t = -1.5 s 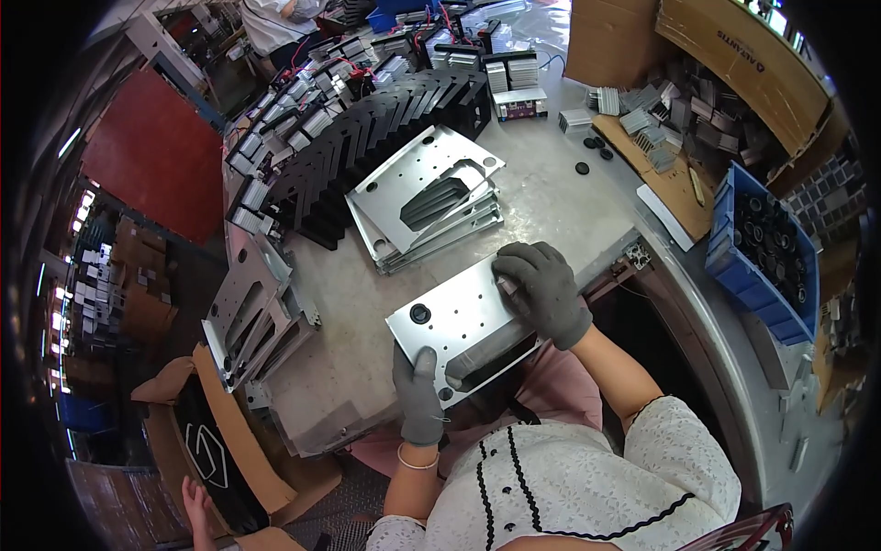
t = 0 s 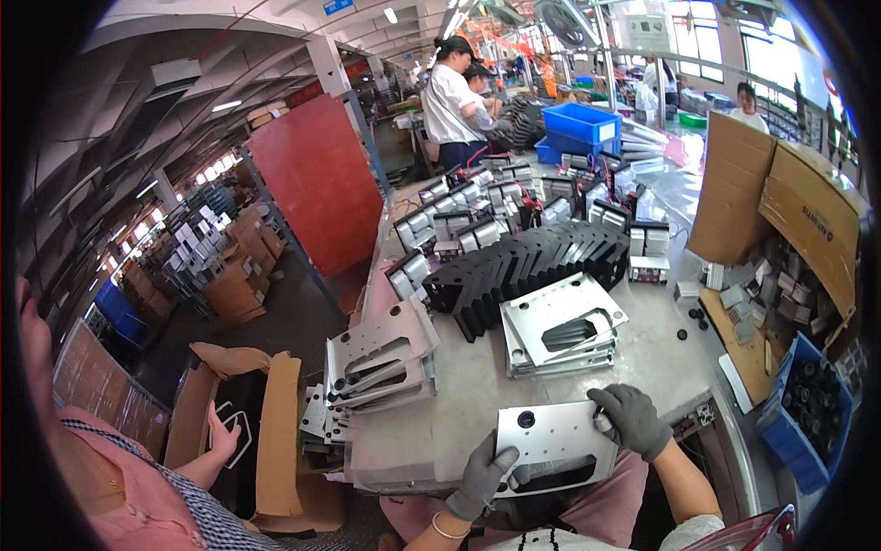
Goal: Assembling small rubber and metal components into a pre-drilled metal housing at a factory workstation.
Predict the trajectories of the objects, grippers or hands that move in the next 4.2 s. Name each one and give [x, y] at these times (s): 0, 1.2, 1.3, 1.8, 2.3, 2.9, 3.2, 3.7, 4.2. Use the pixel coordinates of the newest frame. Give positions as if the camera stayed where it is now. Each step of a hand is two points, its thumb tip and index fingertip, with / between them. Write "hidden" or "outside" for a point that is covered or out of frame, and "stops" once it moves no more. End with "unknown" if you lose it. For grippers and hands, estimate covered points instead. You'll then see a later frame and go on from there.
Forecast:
silver metal housing plate: [555, 444] [530, 419] [534, 430] [543, 437] [542, 429] [537, 426] [539, 427] [538, 427] [517, 402]
small metal pressing cylinder: [603, 422] [607, 396] [667, 342] [667, 349] [616, 386] [612, 380] [616, 375] [619, 353] [618, 322]
black rubber grommet: [681, 335] [681, 335] hidden hidden hidden hidden [633, 377] [633, 355] [634, 330]
left hand: [513, 449]/[515, 428] [494, 420]/[476, 384] [498, 426]/[487, 391] [509, 432]/[500, 398] [490, 417]/[487, 405] [490, 416]/[486, 402] [495, 419]/[490, 400] [486, 417]/[483, 403] [451, 391]/[462, 378]
right hand: [594, 420]/[592, 393] [609, 398]/[608, 377] [669, 344]/[670, 327] [665, 352]/[665, 337] [615, 382]/[619, 378] [610, 375]/[615, 367] [615, 372]/[620, 361] [618, 350]/[624, 341] [616, 318]/[626, 308]

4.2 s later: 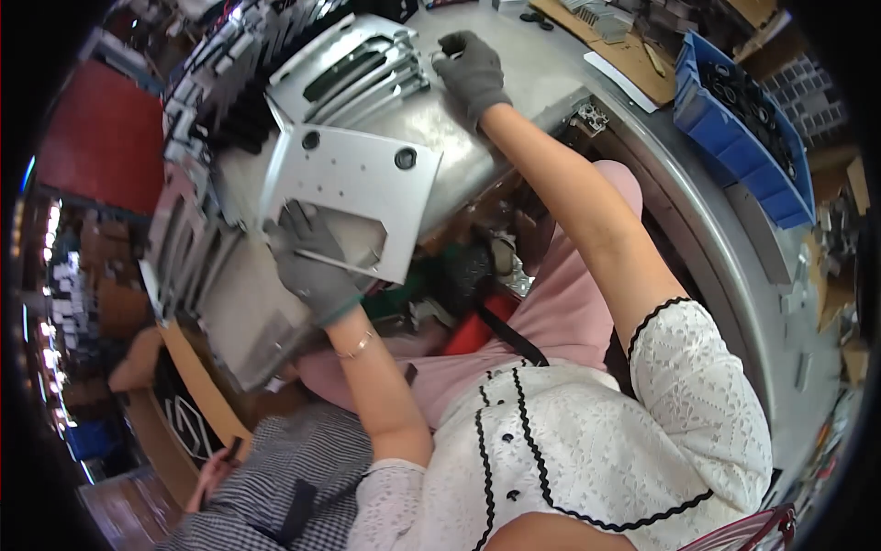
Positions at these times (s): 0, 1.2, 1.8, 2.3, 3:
silver metal housing plate: [352, 197] [346, 197] [346, 193] [353, 193] [447, 211]
small metal pressing cylinder: [439, 59] [464, 78] [464, 76] [464, 74] [385, 227]
black rubber grommet: [453, 50] hidden hidden hidden [361, 205]
left hand: [268, 228]/[276, 207] [266, 223]/[264, 210] [261, 220]/[260, 206] [267, 217]/[269, 201] [383, 226]/[345, 189]
right hand: [433, 55]/[444, 42] [458, 72]/[466, 60] [454, 70]/[462, 57] [457, 70]/[463, 57] [380, 212]/[365, 179]

